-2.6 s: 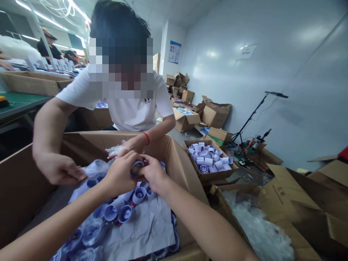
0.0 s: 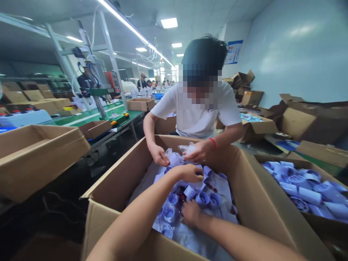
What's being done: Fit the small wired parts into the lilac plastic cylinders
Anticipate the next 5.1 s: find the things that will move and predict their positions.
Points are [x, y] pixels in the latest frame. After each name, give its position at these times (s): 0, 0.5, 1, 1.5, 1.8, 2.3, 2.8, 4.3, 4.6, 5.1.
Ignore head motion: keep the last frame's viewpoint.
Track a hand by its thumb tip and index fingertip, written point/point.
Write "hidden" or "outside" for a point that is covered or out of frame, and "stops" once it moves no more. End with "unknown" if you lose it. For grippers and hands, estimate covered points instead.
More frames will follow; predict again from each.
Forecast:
lilac plastic cylinder: [197, 181] [197, 185] [193, 180] [195, 180] [194, 174] [194, 168] [198, 169] [198, 156] [199, 157] [203, 163]
small red wired part: hidden hidden [207, 162] [216, 161] [215, 163] [214, 163] [223, 156] [218, 163] [218, 164] [215, 166]
left hand: [202, 179]/[203, 180] [205, 181]/[204, 183] [199, 177]/[203, 178] [201, 176]/[208, 178] [200, 167]/[208, 165] [200, 157]/[207, 154] [200, 160]/[203, 158] [195, 163]/[204, 151] [195, 164]/[205, 153] [198, 171]/[209, 160]
right hand: [184, 220]/[183, 215] [187, 198]/[184, 199] [205, 161]/[201, 158] [216, 161]/[213, 156] [213, 165]/[208, 159] [212, 166]/[206, 159] [219, 159]/[216, 155] [217, 167]/[214, 162] [215, 168]/[212, 163] [214, 169]/[207, 163]

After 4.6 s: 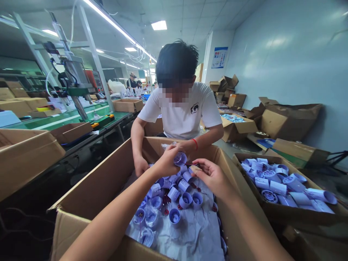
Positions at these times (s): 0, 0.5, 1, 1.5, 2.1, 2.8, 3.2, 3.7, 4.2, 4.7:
lilac plastic cylinder: [179, 159] [183, 165] [184, 168] [185, 171] [185, 171] [187, 175] [186, 171] [185, 170] [184, 171] [183, 167]
small red wired part: [196, 165] [194, 167] [190, 168] [189, 169] [190, 171] [188, 174] [189, 174] [186, 175] [186, 172] [191, 169]
left hand: [176, 167]/[186, 155] [178, 173]/[189, 162] [180, 178]/[190, 166] [183, 181]/[190, 171] [182, 182]/[192, 168] [183, 184]/[194, 171] [182, 182]/[193, 169] [187, 181]/[193, 167] [181, 180]/[193, 169] [178, 176]/[190, 163]
right hand: [192, 170]/[191, 164] [193, 171]/[186, 164] [191, 171]/[186, 166] [191, 172]/[185, 167] [195, 174]/[183, 169] [194, 177]/[181, 171] [190, 179]/[184, 171] [189, 180]/[182, 173] [191, 177]/[184, 171] [195, 173]/[186, 170]

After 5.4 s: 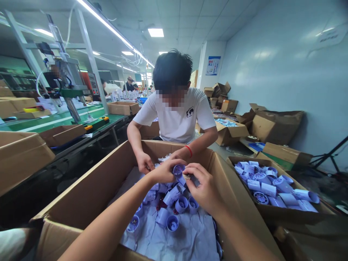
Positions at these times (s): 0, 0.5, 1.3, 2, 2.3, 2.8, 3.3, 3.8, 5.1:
lilac plastic cylinder: [179, 170] [177, 169] [177, 168] [177, 166] [175, 165] [178, 167] [178, 169] [178, 170] [184, 179]
small red wired part: [185, 173] [184, 172] [184, 173] [186, 171] [192, 168] [192, 171] [186, 175] [184, 176] hidden
right hand: [187, 176]/[182, 175] [186, 176]/[181, 175] [185, 175]/[181, 175] [186, 176]/[183, 175] [193, 173]/[191, 171] [195, 175]/[189, 172] [191, 179]/[184, 177] [188, 180]/[179, 175] [183, 177]/[185, 165]

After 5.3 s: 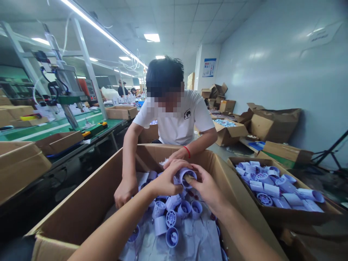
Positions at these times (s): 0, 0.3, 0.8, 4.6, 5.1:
lilac plastic cylinder: [186, 178] [187, 180] [187, 186] hidden hidden
left hand: [181, 190]/[193, 171] [190, 192]/[195, 173] [185, 197]/[197, 185] [156, 215]/[161, 197] [157, 216]/[162, 199]
right hand: [184, 178]/[185, 167] [184, 178]/[184, 168] [189, 185]/[184, 167] [190, 196]/[193, 198] unknown

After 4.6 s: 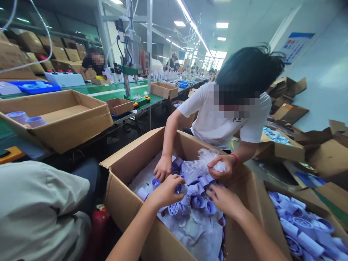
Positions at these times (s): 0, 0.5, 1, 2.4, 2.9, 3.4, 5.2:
lilac plastic cylinder: [179, 188] [180, 188] [181, 185] [178, 183] [183, 191] [184, 194] [187, 191]
small red wired part: hidden hidden hidden [212, 192] [194, 208] [194, 207] hidden
left hand: [180, 197]/[187, 185] [180, 197]/[186, 186] [181, 195]/[184, 177] [182, 193]/[181, 168] [186, 206]/[188, 183] [183, 208]/[191, 187] [184, 201]/[195, 193]

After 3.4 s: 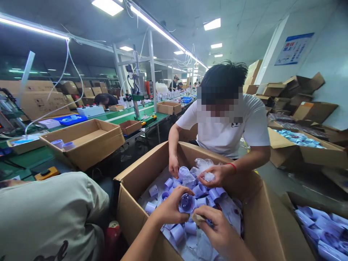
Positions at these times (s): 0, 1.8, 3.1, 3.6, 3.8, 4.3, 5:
lilac plastic cylinder: hidden hidden hidden [181, 180] [181, 177] [192, 185] [191, 198]
small red wired part: hidden hidden hidden hidden hidden [211, 187] [206, 200]
left hand: [187, 218]/[193, 196] [189, 211]/[198, 202] [176, 198]/[175, 196] [178, 181]/[186, 177] [181, 179]/[185, 174] [193, 186]/[194, 178] [193, 196]/[199, 187]
right hand: [194, 217]/[191, 224] [182, 199]/[185, 195] [216, 208]/[213, 206] [197, 220]/[191, 220] [200, 220]/[194, 221] [209, 187]/[208, 184] [204, 202]/[204, 198]

